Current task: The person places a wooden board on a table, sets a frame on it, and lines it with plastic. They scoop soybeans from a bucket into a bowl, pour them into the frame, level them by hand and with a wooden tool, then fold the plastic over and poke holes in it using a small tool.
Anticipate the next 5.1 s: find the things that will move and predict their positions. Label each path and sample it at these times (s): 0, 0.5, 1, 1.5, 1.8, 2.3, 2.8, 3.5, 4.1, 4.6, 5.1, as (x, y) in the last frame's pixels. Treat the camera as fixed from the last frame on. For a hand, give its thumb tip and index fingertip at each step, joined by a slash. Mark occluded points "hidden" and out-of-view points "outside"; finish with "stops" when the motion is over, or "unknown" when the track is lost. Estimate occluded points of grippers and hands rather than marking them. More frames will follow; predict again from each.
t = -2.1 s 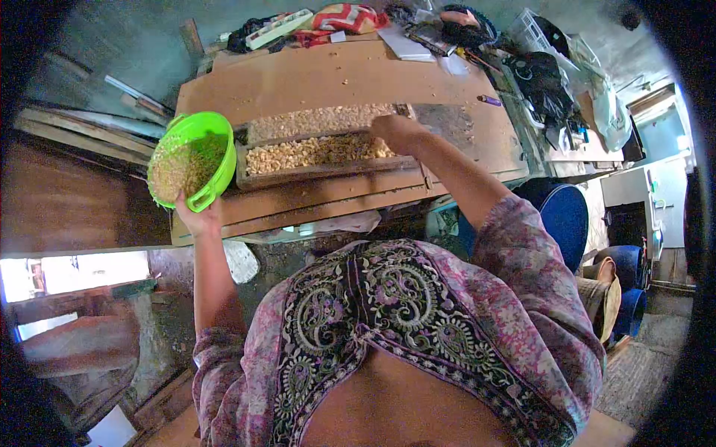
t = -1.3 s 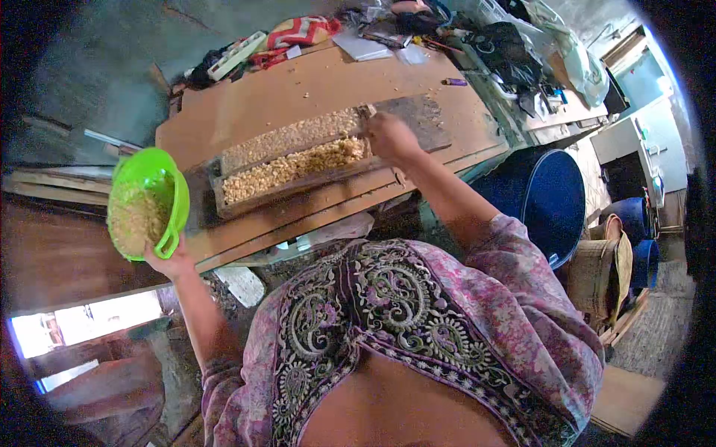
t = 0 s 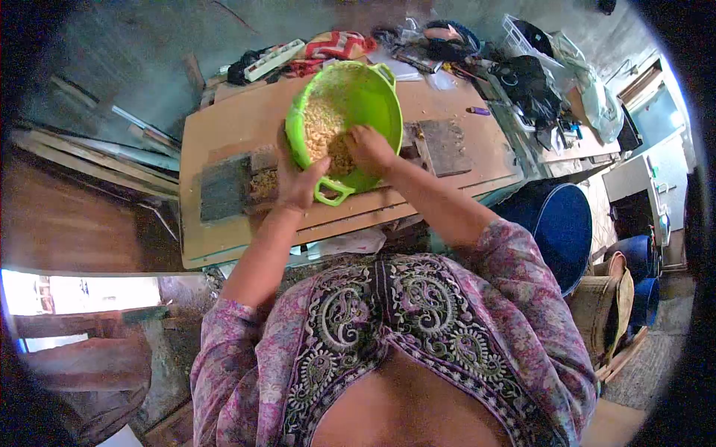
green plastic colander bowl: (345, 129) (356, 138) (326, 159) (321, 169) (318, 170) (309, 172) (304, 175) (299, 178) (301, 177) (301, 179) (311, 129)
handful of soybeans: hidden (354, 136) (406, 130) (398, 155) hidden hidden hidden hidden hidden hidden hidden
left hand: (329, 157)/(299, 117) (339, 163)/(307, 140) (308, 187)/(277, 170) (298, 200)/(273, 184) (297, 202)/(274, 187) (299, 216)/(283, 195) (293, 220)/(270, 201) (283, 221)/(273, 209) (281, 217)/(271, 204) (280, 217)/(271, 204) (285, 169)/(281, 157)
right hand: (348, 136)/(348, 130) (364, 109)/(341, 111) (413, 105)/(401, 108) (403, 145)/(398, 144) (393, 117)/(385, 121) (406, 138)/(392, 131) (389, 152)/(384, 146) (406, 153)/(402, 150) (413, 155)/(410, 152) (388, 142)/(387, 137) (414, 99)/(412, 88)

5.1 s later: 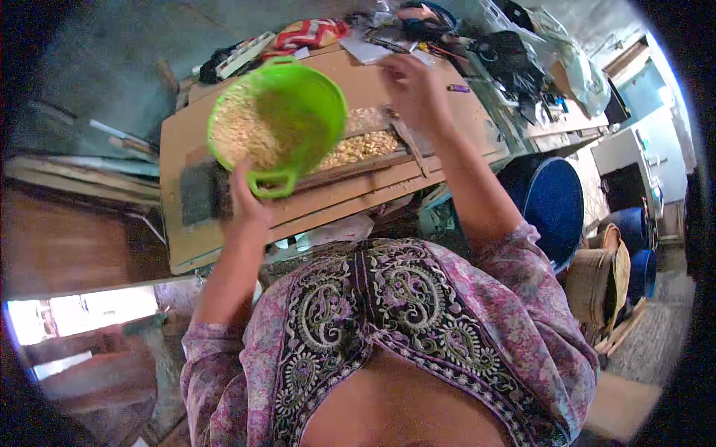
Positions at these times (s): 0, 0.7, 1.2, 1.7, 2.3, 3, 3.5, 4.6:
green plastic colander bowl: (277, 123) (266, 75) stops
wooden leveling tool: (412, 146) (405, 128) (404, 141) (394, 168) (354, 175) (243, 214) (268, 200) (433, 119)
left hand: (254, 166)/(250, 155) (255, 80)/(253, 85) (346, 157)/(346, 150) (347, 179)/(349, 176) (253, 173)/(240, 152) (219, 178)/(219, 183) (235, 185)/(226, 180) (253, 184)/(228, 170)
right hand: (381, 81)/(379, 69) (424, 157)/(421, 151) (419, 169)/(411, 161) (401, 192)/(397, 185) (364, 200)/(360, 194) (263, 236)/(262, 229) (283, 221)/(284, 216) (335, 113)/(332, 107)

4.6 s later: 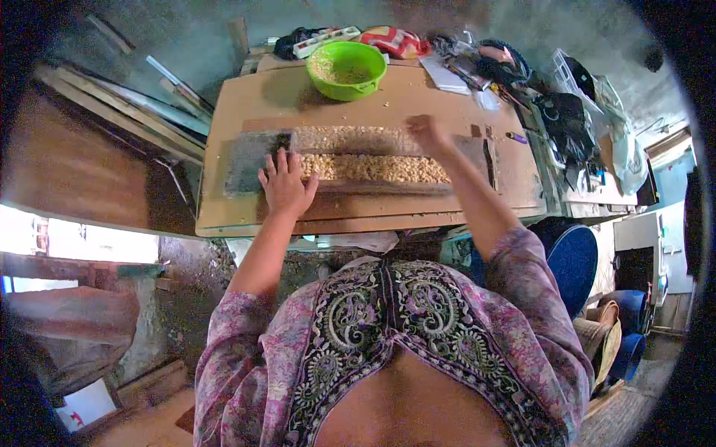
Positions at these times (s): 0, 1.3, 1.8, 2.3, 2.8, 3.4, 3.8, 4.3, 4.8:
left hand: (313, 172)/(291, 150) (315, 175)/(298, 150) (324, 176)/(305, 150) (323, 177)/(304, 151) (332, 179)/(315, 151) (303, 194)/(303, 167) (299, 183)/(302, 173) (297, 164)/(295, 161) (291, 159)/(288, 138)
right hand: (408, 128)/(406, 121) (463, 162)/(463, 147) (469, 176)/(474, 152) (448, 184)/(449, 159) (438, 184)/(440, 154) (467, 205)/(454, 173) (456, 192)/(444, 170) (449, 169)/(451, 161) (451, 161)/(447, 138)

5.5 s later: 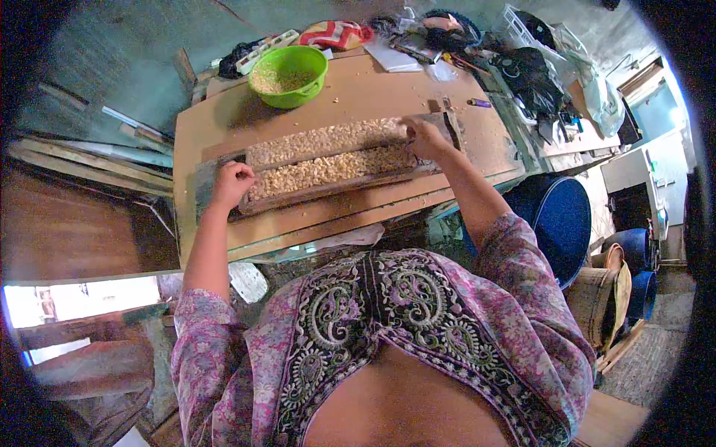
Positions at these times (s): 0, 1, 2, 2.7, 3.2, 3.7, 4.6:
small thin poking tool: hidden hidden (515, 146) (512, 144) (356, 155) (340, 164) (292, 174)
left hand: (249, 178)/(249, 171) (271, 180)/(280, 176) (342, 170)/(346, 146) (347, 179)/(347, 152) (310, 202)/(309, 166) (282, 208)/(276, 173) (262, 218)/(250, 186)
right hand: (407, 143)/(402, 128) (413, 159)/(409, 153) (513, 148)/(515, 149) (515, 143)/(516, 148) (365, 155)/(367, 151) (343, 165)/(348, 161) (299, 172)/(305, 169)

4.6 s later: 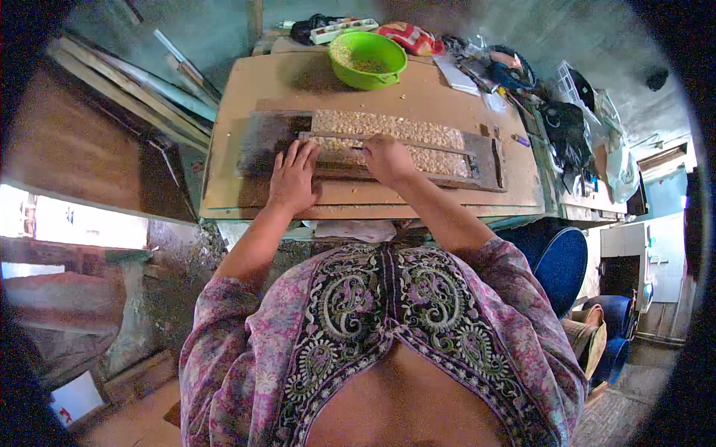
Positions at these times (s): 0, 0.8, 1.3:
small thin poking tool: (358, 149) (321, 144) (383, 116)
right hand: (367, 148)/(371, 148) (331, 141)/(335, 139) (395, 122)/(395, 118)

